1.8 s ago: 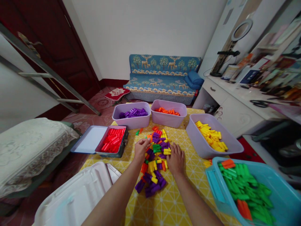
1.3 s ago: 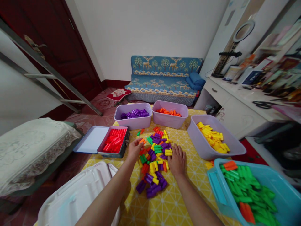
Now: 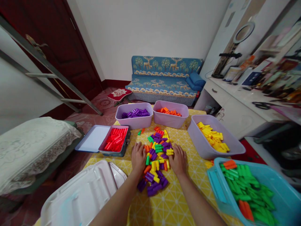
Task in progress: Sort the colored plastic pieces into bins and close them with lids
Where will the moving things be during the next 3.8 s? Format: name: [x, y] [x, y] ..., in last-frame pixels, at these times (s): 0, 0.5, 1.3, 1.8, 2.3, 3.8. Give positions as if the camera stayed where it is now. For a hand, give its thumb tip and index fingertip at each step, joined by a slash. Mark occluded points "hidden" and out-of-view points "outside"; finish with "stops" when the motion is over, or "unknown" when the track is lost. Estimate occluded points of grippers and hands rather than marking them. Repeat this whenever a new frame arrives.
green plastic piece: [159, 148] [159, 148] [157, 149] [220, 159] hidden hidden
right hand: [172, 154]/[172, 147] [171, 154]/[173, 145] [158, 152]/[156, 144] [216, 158]/[214, 158] [229, 158]/[232, 154] unknown

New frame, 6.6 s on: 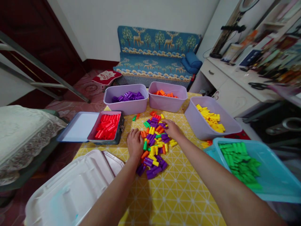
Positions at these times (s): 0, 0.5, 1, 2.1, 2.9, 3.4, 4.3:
purple plastic piece: hidden hidden hidden hidden [153, 143] [151, 140] [149, 133]
left hand: [140, 135]/[142, 132] [140, 135]/[142, 132] [141, 135]/[142, 131] [141, 134]/[143, 132] [140, 132]/[142, 128] [164, 134]/[168, 131] [149, 127]/[151, 128]
right hand: [165, 128]/[161, 122] [162, 133]/[158, 125] [165, 129]/[162, 126] [170, 138]/[167, 130] [172, 136]/[173, 128] stops

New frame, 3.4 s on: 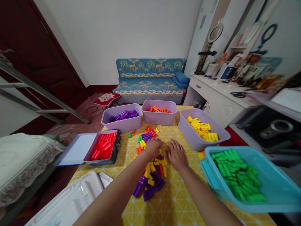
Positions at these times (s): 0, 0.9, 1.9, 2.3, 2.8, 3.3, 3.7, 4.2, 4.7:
purple plastic piece: [146, 156] [143, 149] [133, 142] [133, 132] [124, 114] hidden hidden hidden hidden
left hand: [159, 149]/[163, 145] [143, 143]/[145, 144] [137, 142]/[136, 136] [135, 132]/[134, 131] [128, 112]/[126, 112] [137, 133]/[138, 129] [138, 138]/[139, 136] [145, 142]/[148, 144] [135, 150]/[136, 144]

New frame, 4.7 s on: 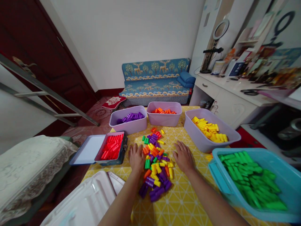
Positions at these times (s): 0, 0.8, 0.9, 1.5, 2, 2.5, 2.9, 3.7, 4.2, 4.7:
red plastic piece: hidden hidden hidden hidden [160, 143] [158, 149] [151, 155] [106, 139] stops
yellow plastic piece: hidden hidden hidden [148, 148] [148, 148] [148, 148] [148, 148] [148, 148] [147, 148] [165, 139]
right hand: [175, 151]/[174, 144] [163, 139]/[156, 131] [162, 140]/[156, 133] [159, 145]/[157, 139] [162, 141]/[161, 145] [158, 147]/[157, 144] [150, 152]/[148, 152] [157, 150]/[155, 147] [149, 149]/[147, 147] [168, 138]/[165, 137]

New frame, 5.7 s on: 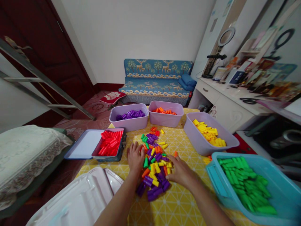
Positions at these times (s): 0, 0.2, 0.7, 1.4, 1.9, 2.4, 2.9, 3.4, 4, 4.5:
small orange plastic piece: [175, 154] [175, 154] [175, 154] [175, 154] [175, 154] [175, 154] [175, 154] [175, 154] [171, 153] [168, 153]
right hand: [170, 175]/[167, 157] [166, 161]/[164, 152] [165, 148]/[161, 143] [155, 161]/[152, 153] [156, 159]/[157, 155] [158, 150]/[159, 148] [149, 149]/[147, 146] [156, 147]/[153, 145] [171, 143]/[169, 136] [173, 152]/[171, 144]

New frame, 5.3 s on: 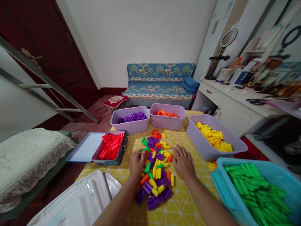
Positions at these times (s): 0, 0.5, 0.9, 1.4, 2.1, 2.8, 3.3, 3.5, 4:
purple plastic piece: hidden [150, 142] [151, 142] [136, 117] hidden hidden hidden hidden hidden
green plastic piece: hidden hidden hidden [144, 141] [150, 148] [154, 144] [244, 171] hidden hidden
left hand: [144, 152]/[144, 150] [148, 147]/[152, 142] [152, 146]/[155, 142] [138, 121]/[139, 114] [147, 152]/[152, 146] [154, 142]/[154, 146] [244, 179]/[248, 173] [205, 163]/[212, 157] [137, 164]/[140, 154]

